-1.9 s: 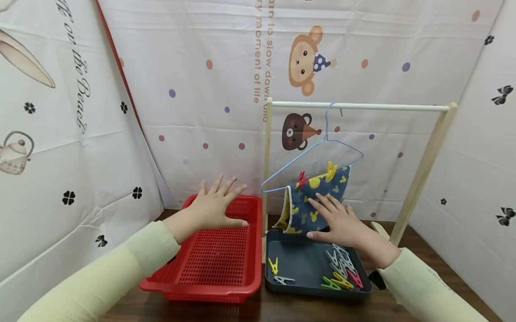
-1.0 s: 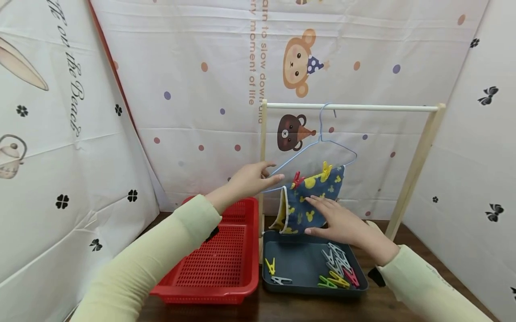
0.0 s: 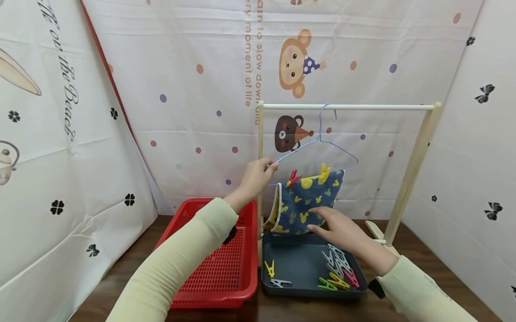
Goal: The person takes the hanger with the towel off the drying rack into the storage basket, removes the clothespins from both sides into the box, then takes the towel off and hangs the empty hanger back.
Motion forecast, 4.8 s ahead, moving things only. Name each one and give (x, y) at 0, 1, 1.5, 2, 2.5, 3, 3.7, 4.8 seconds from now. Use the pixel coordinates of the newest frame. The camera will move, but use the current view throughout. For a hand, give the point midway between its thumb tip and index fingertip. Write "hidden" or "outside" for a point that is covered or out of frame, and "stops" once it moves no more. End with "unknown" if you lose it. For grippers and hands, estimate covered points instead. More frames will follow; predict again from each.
light blue wire hanger: (319, 140) (317, 128) (307, 126) (277, 119) (252, 119) (217, 114) (182, 131) (178, 140)
blue towel with yellow pattern: (306, 202) (304, 196) (288, 200) (265, 200) (246, 205) (219, 201) (187, 216) (189, 219)
red clothespin: (293, 179) (288, 166) (271, 163) (242, 161) (217, 162) (183, 161) (150, 180) (153, 192)
yellow clothespin: (324, 173) (322, 163) (308, 163) (283, 160) (263, 161) (232, 157) (205, 172) (203, 178)
left hand: (281, 167) (273, 151) (256, 145) (219, 142) (188, 142) (146, 139) (106, 162) (110, 180)
right hand: (310, 222) (308, 222) (309, 223) (308, 223) (309, 223) (310, 222) (309, 222) (259, 202)

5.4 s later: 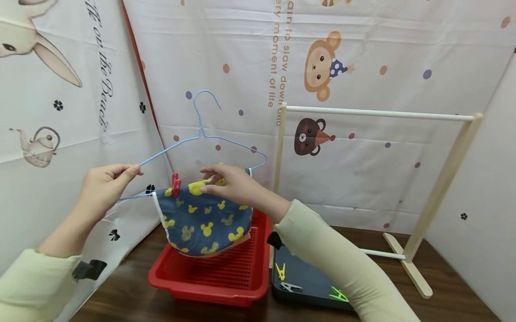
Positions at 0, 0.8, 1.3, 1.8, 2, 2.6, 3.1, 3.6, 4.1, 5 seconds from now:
light blue wire hanger: (202, 136) (204, 136) (209, 140) (208, 142) (210, 143) (209, 146) (206, 146) stops
red clothespin: (176, 184) (178, 182) (181, 183) (181, 186) (181, 188) (179, 185) (179, 181) (181, 178) (192, 179) (237, 206)
left hand: (136, 170) (139, 171) (143, 172) (143, 173) (144, 174) (143, 175) (142, 176) (142, 177) (141, 179) (138, 181)
right hand: (198, 182) (172, 179) (175, 185) (175, 186) (175, 186) (173, 181) (175, 178) (176, 181) (187, 180) (235, 206)

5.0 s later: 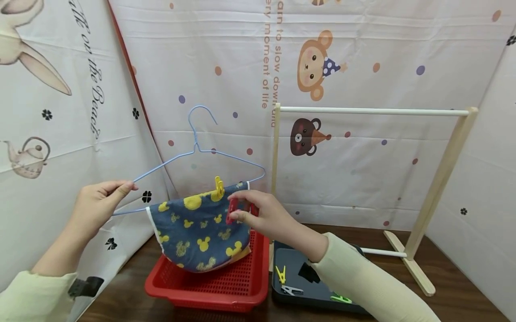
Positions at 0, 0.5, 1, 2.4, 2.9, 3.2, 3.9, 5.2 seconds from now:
red clothespin: (231, 210) (264, 222) (290, 245) (311, 271) (310, 272) (310, 274) (317, 279) (317, 279)
right hand: (230, 210) (261, 225) (287, 253) (314, 283) (310, 284) (310, 285) (307, 271) (254, 205)

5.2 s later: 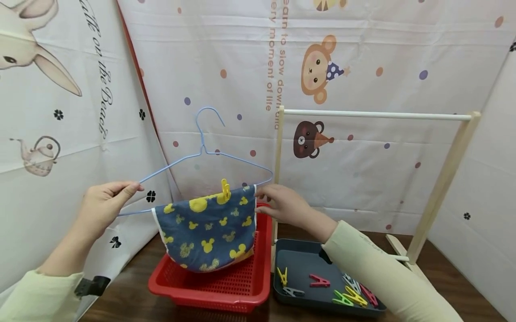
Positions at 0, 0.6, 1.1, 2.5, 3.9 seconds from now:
yellow clothespin: (226, 190) (228, 189) (226, 187) (224, 189) (246, 187)
right hand: (256, 206) (227, 187) (221, 185) (219, 183) (243, 186)

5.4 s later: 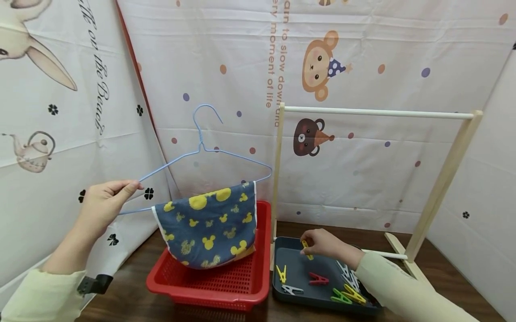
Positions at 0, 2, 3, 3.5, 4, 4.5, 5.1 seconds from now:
yellow clothespin: (307, 249) hidden (313, 262) stops
left hand: (137, 186) (137, 187) (135, 188) (136, 189) (137, 190) (141, 192) (140, 223)

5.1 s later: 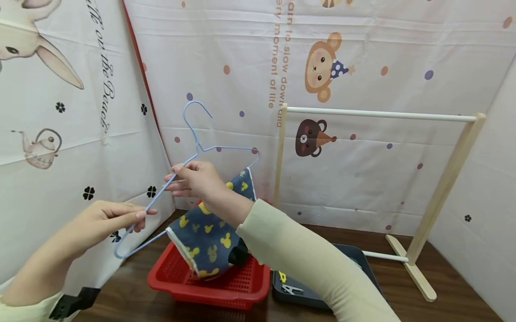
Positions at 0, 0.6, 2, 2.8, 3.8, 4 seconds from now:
light blue wire hanger: (200, 150) (224, 159) (255, 156) (266, 124) (273, 137) (275, 138)
blue towel with yellow pattern: (206, 233) (219, 219) (247, 231) (253, 210) (254, 223) (254, 223)
left hand: (143, 220) (178, 210) (225, 200) (250, 178) (257, 185) (257, 183)
right hand: (169, 170) (222, 178) (277, 166) (290, 134) (293, 144) (294, 144)

